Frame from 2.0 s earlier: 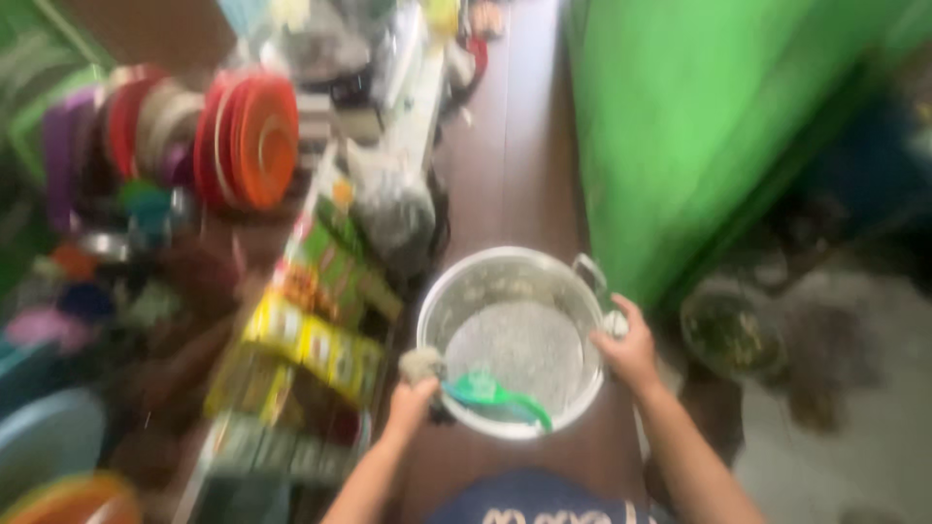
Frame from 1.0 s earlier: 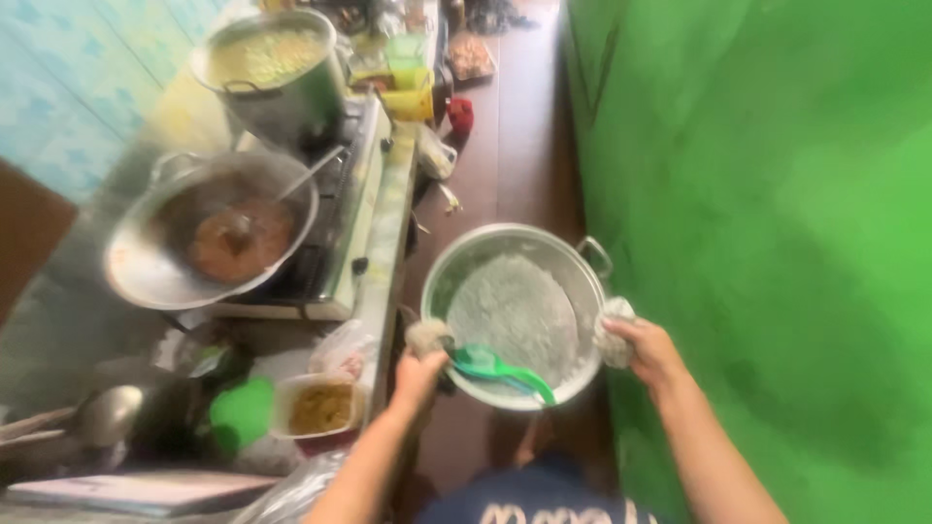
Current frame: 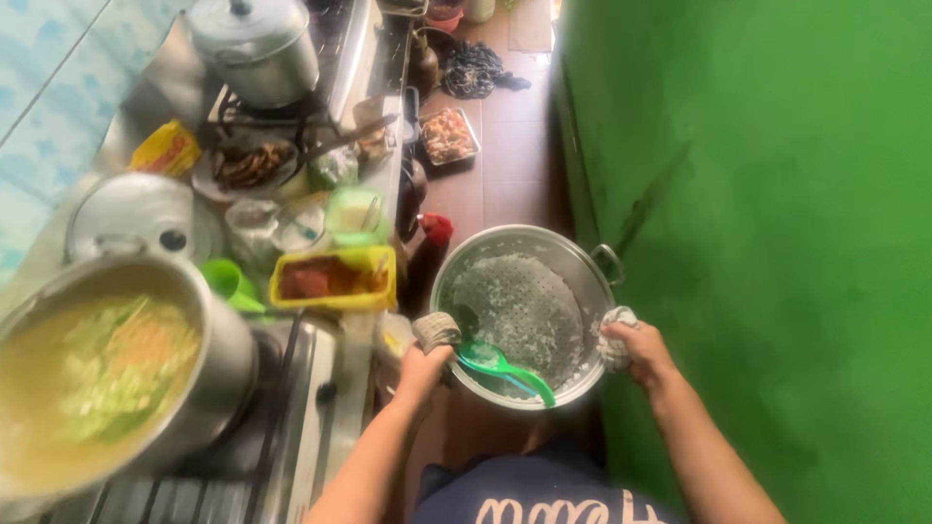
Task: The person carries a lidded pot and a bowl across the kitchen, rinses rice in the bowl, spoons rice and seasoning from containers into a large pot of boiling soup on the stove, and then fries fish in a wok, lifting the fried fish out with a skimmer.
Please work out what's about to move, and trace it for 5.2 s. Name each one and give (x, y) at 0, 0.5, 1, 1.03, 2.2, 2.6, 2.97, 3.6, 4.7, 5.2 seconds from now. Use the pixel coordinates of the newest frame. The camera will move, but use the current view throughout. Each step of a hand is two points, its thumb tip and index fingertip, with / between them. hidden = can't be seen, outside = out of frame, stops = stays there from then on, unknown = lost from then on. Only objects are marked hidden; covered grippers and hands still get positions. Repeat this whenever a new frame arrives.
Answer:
open metal steamer pot with green rice paddle: (521, 316) (516, 191) (514, 100) (514, 96) outside outside outside outside (582, 31) (575, 29)
beige cloth: (435, 330) (449, 195) (457, 86) (456, 81) outside outside outside outside (562, 3) outside
whitish patterned cloth: (615, 335) (596, 176) (577, 84) (576, 81) outside outside outside outside (593, 28) outside
left hand: (452, 344)/(452, 329) (465, 203)/(464, 201) (468, 92)/(468, 92) (468, 86)/(467, 85) outside outside outside outside (566, 1)/(564, 5) outside
right hand: (601, 324)/(598, 318) (583, 167)/(581, 166) (567, 81)/(566, 83) (566, 75)/(565, 78) outside outside outside outside (590, 24)/(596, 28) outside

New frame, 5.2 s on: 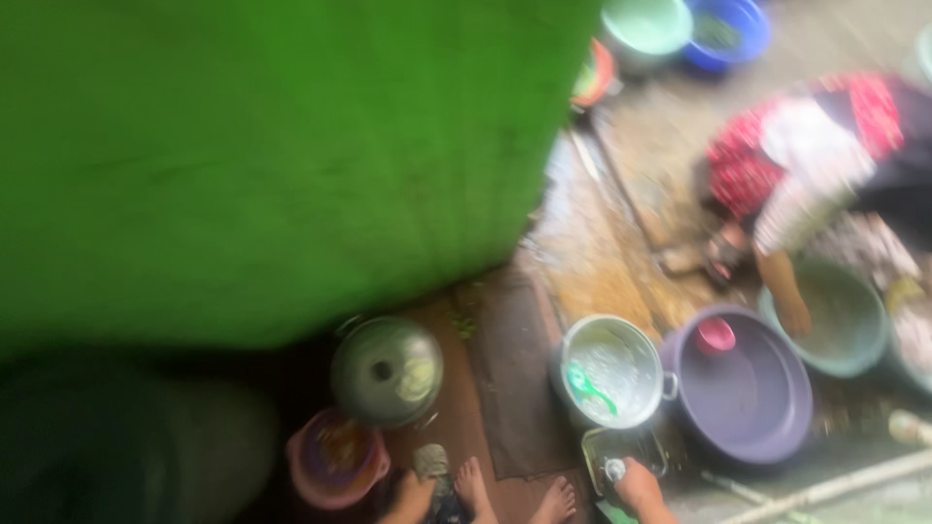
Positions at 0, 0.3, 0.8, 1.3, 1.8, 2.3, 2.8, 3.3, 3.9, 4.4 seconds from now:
shiny lidded pot with black knob: (387, 371) (387, 371) (387, 371) (387, 371) (387, 371) (405, 377) (426, 387) (405, 505) outside outside
beige cloth: (431, 461) (299, 519) outside outside (361, 502) (433, 441) (426, 463) outside outside outside
whitish patterned cloth: (615, 470) (584, 395) (474, 397) (369, 364) (326, 334) (369, 331) (416, 323) (403, 403) (169, 462) outside
left hand: (449, 444)/(427, 428) (311, 494)/(295, 502) outside outside (343, 472)/(332, 500) (418, 431)/(437, 429) (420, 451)/(430, 449) outside outside outside
right hand: (606, 460)/(611, 442) (568, 395)/(581, 351) (468, 410)/(468, 387) (374, 354)/(347, 341) (324, 331)/(310, 323) (370, 338)/(364, 329) (421, 339)/(422, 329) (384, 430)/(396, 420) (135, 479)/(139, 464) outside

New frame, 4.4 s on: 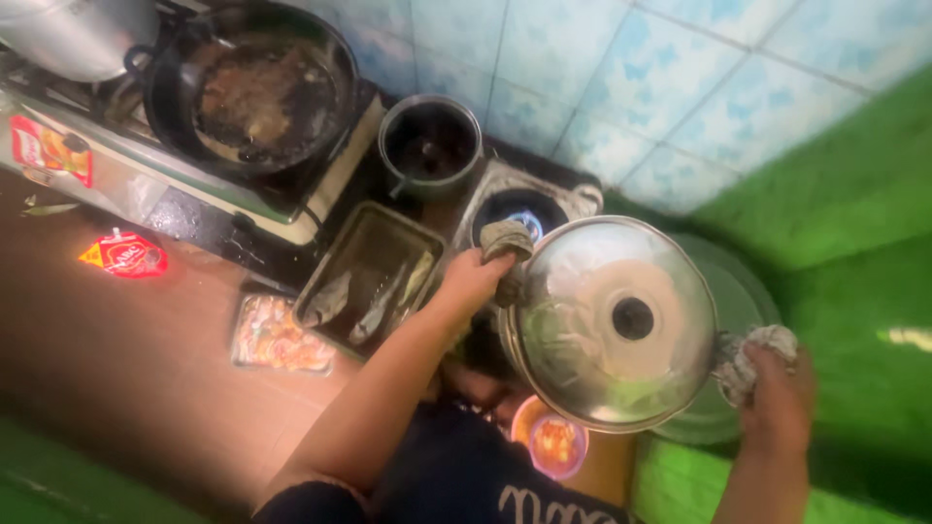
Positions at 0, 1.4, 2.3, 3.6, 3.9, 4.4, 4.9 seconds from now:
shiny lidded pot with black knob: (612, 323) (552, 226) (534, 219) stops
beige cloth: (505, 240) (470, 146) (411, 247) outside outside outside outside
whitish patterned cloth: (754, 361) (663, 262) (634, 294) (64, 326) (14, 304) outside (5, 164)
left hand: (512, 256)/(513, 264) (475, 154)/(473, 160) (421, 269)/(416, 256) (18, 381)/outside outside outside outside
right hand: (753, 346)/(770, 332) (659, 245)/(671, 237) (625, 299)/(628, 291) (4, 364)/(18, 353) outside outside outside

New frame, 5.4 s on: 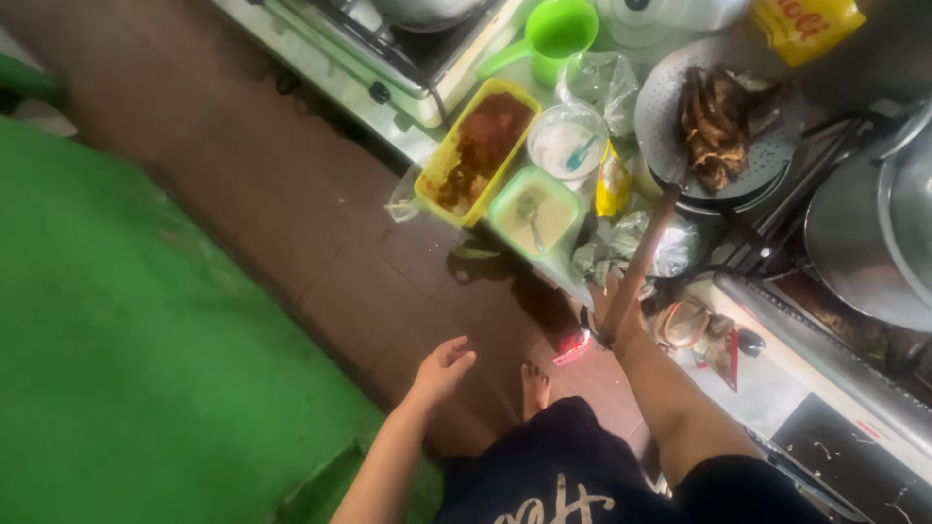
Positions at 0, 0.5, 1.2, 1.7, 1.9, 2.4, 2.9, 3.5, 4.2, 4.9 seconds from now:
left hand: (480, 347)/(471, 328) (496, 340)/(490, 323) (605, 419)/(605, 395) (716, 450)/(708, 422) (789, 488)/(766, 446) (640, 432)/(634, 410) (435, 344)/(420, 311) (279, 282)/(264, 265) (115, 164)/(115, 159) (116, 40)/(126, 37)
right hand: (581, 289)/(594, 260) (624, 278)/(633, 257) outside outside outside outside (577, 326)/(581, 301) (471, 215)/(472, 196) (261, 89)/(267, 83) outside

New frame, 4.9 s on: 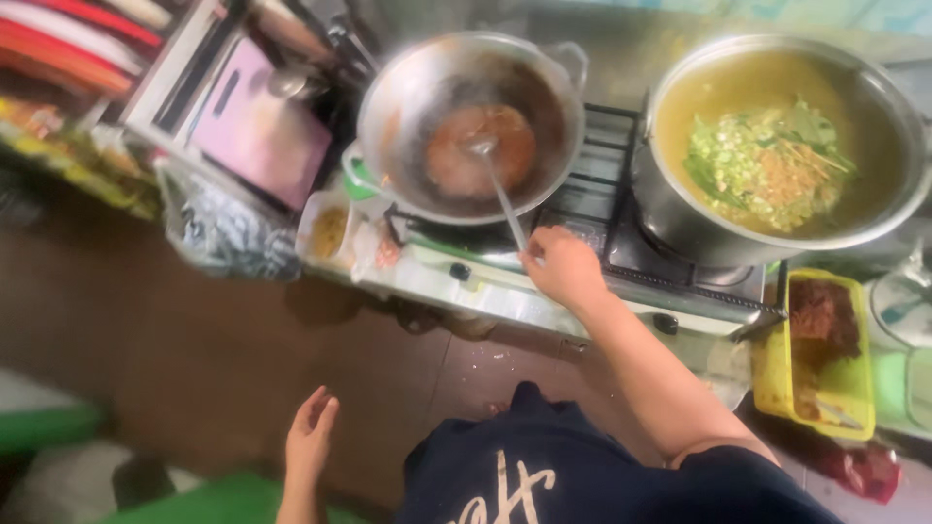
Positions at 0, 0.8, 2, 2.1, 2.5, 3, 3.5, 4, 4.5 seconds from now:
left hand: (337, 394)/(327, 379) (414, 350)/(417, 331) (623, 353)/(622, 338) (638, 350)/(636, 342) (618, 344)/(612, 343) (624, 340)/(607, 354) (727, 378)/(710, 378) (716, 381)/(702, 379) (681, 391)/(666, 389)
right hand: (522, 259)/(535, 256) (594, 329)/(619, 291) (807, 437)/(813, 435) (815, 431)/(824, 421) (780, 408)/(786, 393) (863, 433)/(873, 430) outside outside (904, 322)/(913, 326)

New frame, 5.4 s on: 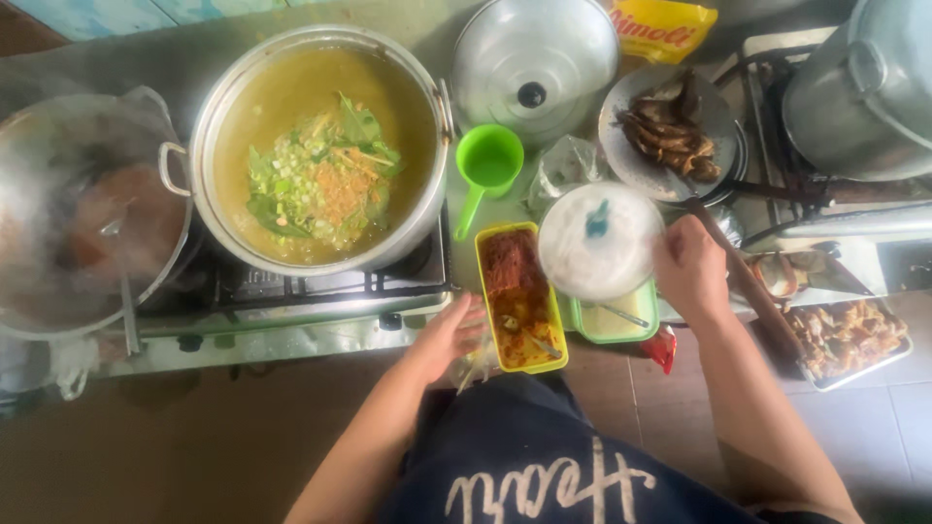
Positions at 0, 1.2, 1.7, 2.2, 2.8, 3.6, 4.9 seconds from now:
clear salt container: (600, 242) (330, 335) (324, 327) (308, 298) (261, 285) (259, 260) (258, 271)
small teal spoon: (597, 221) (274, 365) (288, 362) (299, 248) (208, 256) (262, 213) (307, 184)
left hand: (465, 297)/(480, 300) (257, 341)/(324, 302) (263, 334)/(324, 303) (241, 319)/(298, 288) (191, 310)/(256, 266) (192, 296)/(259, 257) (192, 307)/(254, 269)
right hand: (655, 241)/(669, 243) (338, 345)/(334, 339) (331, 327)/(335, 322) (368, 206)/(364, 203) (304, 234)/(293, 217) (328, 174)/(317, 171) (362, 169)/(354, 155)

